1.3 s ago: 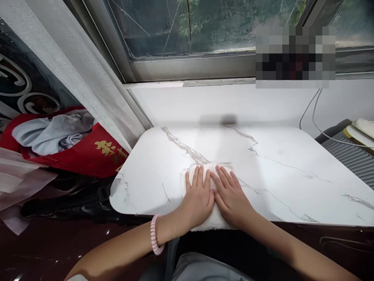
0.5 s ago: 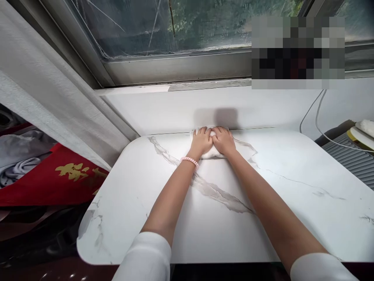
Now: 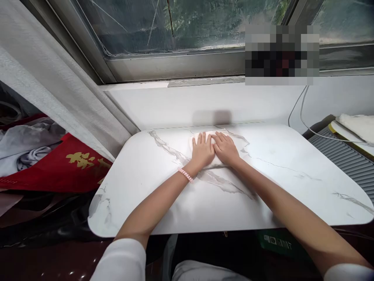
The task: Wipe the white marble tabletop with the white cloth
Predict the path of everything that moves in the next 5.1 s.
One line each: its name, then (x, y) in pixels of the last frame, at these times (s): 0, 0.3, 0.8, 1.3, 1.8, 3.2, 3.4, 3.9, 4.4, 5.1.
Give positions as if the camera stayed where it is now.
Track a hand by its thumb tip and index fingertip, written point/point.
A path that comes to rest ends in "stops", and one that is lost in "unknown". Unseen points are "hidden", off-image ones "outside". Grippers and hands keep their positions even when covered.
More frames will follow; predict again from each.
white folded cloth: (213, 151) (234, 196) (240, 182) (239, 138) (241, 139) (268, 139) (268, 134) (277, 141) (329, 200) (279, 162)
left hand: (212, 144)/(210, 135) (236, 190)/(232, 170) (243, 176)/(238, 159) (239, 131)/(238, 124) (240, 133)/(237, 125) (269, 131)/(267, 126) (269, 126)/(266, 123) (281, 135)/(274, 127) (343, 197)/(327, 174) (281, 155)/(276, 145)
right hand: (216, 143)/(211, 136) (240, 189)/(231, 171) (246, 170)/(237, 157) (243, 130)/(237, 124) (244, 132)/(238, 126) (272, 130)/(265, 126) (270, 125)/(264, 121) (281, 133)/(274, 127) (337, 193)/(323, 175) (283, 153)/(276, 143)

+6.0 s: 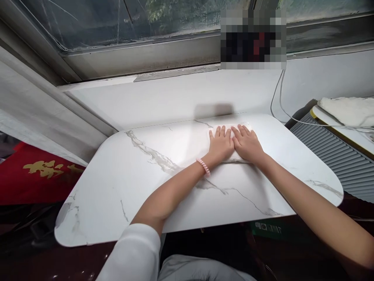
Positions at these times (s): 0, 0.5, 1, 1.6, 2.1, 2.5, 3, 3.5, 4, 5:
white folded cloth: (233, 146) (227, 197) (208, 158) (200, 133) (189, 175) (175, 205) (167, 144) (166, 138) (141, 192) (133, 144)
left hand: (231, 138)/(229, 130) (228, 192)/(225, 171) (205, 148)/(205, 137) (195, 125)/(197, 119) (186, 168)/(188, 155) (172, 196)/(175, 177) (162, 135)/(166, 130) (161, 130)/(164, 124) (136, 183)/(141, 169) (130, 134)/(134, 129)
right hand: (234, 137)/(232, 128) (232, 188)/(226, 171) (209, 147)/(207, 137) (201, 124)/(198, 119) (190, 170)/(189, 155) (175, 200)/(173, 179) (167, 139)/(166, 131) (165, 132)/(165, 125) (139, 189)/(140, 172) (131, 137)/(132, 130)

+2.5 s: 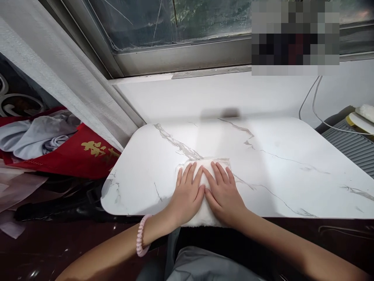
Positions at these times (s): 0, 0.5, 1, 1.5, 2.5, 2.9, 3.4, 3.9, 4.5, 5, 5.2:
white folded cloth: (205, 192) (193, 138) (191, 132) (172, 177) (160, 135) (157, 136) (143, 166) (158, 189) (186, 134) (190, 141) (195, 162)
left hand: (202, 184)/(203, 168) (190, 129)/(192, 125) (188, 124)/(190, 120) (168, 169)/(171, 157) (158, 126)/(162, 122) (156, 127)/(158, 122) (140, 156)/(144, 147) (155, 181)/(157, 167) (183, 126)/(184, 121) (187, 133)/(187, 127) (193, 152)/(193, 142)
right hand: (205, 188)/(202, 169) (194, 133)/(192, 126) (192, 127)/(191, 121) (171, 174)/(170, 159) (160, 129)/(161, 122) (156, 130)/(158, 123) (140, 162)/(143, 149) (157, 189)/(156, 170) (187, 126)/(183, 123) (191, 134)/(188, 128) (197, 154)/(193, 145)

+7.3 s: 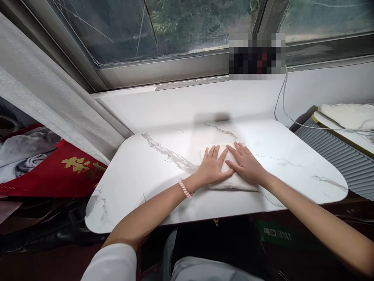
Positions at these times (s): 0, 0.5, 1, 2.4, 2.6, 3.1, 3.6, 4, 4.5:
white folded cloth: (229, 169) (237, 139) (242, 135) (265, 135) (266, 133) (299, 178) (270, 173) (238, 136) (227, 139)
left hand: (235, 171)/(227, 150) (241, 135)/(237, 126) (240, 129)/(240, 122) (264, 128)/(261, 121) (264, 127)/(260, 121) (299, 170)/(292, 153) (267, 164)/(263, 151) (237, 129)/(236, 123) (224, 132)/(224, 125)
right hand: (226, 161)/(227, 147) (236, 130)/(237, 123) (242, 126)/(240, 120) (268, 126)/(264, 121) (268, 125)/(264, 119) (305, 167)/(300, 155) (272, 162)/(269, 151) (242, 129)/(241, 123) (229, 131)/(229, 124)

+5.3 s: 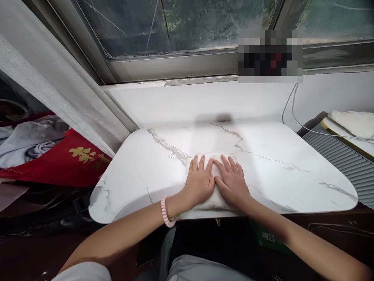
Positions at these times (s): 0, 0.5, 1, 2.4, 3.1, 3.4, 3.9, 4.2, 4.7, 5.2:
white folded cloth: (214, 183) (203, 136) (200, 142) (159, 140) (138, 176) (152, 202) (168, 146) (181, 138) (195, 162) (219, 185)
left hand: (211, 175)/(211, 160) (199, 130)/(201, 123) (197, 136)/(198, 128) (157, 134)/(160, 128) (137, 170)/(137, 158) (149, 198)/(148, 180) (165, 141)/(165, 134) (178, 131)/(178, 125) (193, 157)/(192, 146) (219, 178)/(215, 161)
right hand: (217, 175)/(213, 160) (204, 129)/(201, 124) (202, 135)/(200, 128) (160, 133)/(161, 128) (141, 167)/(138, 156) (152, 195)/(148, 179) (169, 139)/(165, 133) (182, 130)/(179, 125) (197, 156)/(194, 146) (223, 177)/(217, 163)

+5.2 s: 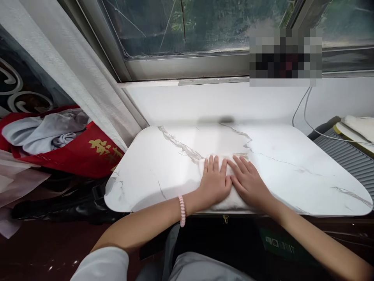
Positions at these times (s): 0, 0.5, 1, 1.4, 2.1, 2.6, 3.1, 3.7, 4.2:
white folded cloth: (228, 183) (233, 138) (236, 138) (252, 168) (266, 157) (267, 134) (302, 167) (327, 191) (288, 143)
left hand: (229, 176)/(225, 160) (231, 130)/(229, 124) (233, 130)/(231, 123) (253, 161)/(248, 148) (266, 148)/(262, 139) (266, 128)/(263, 123) (305, 160)/(295, 147) (337, 186)/(321, 167) (289, 136)/(285, 129)
right hand: (232, 175)/(227, 161) (233, 130)/(230, 125) (236, 131)/(233, 124) (255, 161)/(250, 150) (268, 150)/(263, 140) (268, 129)/(264, 123) (305, 160)/(296, 149) (333, 183)/(318, 168) (291, 135)/(284, 129)

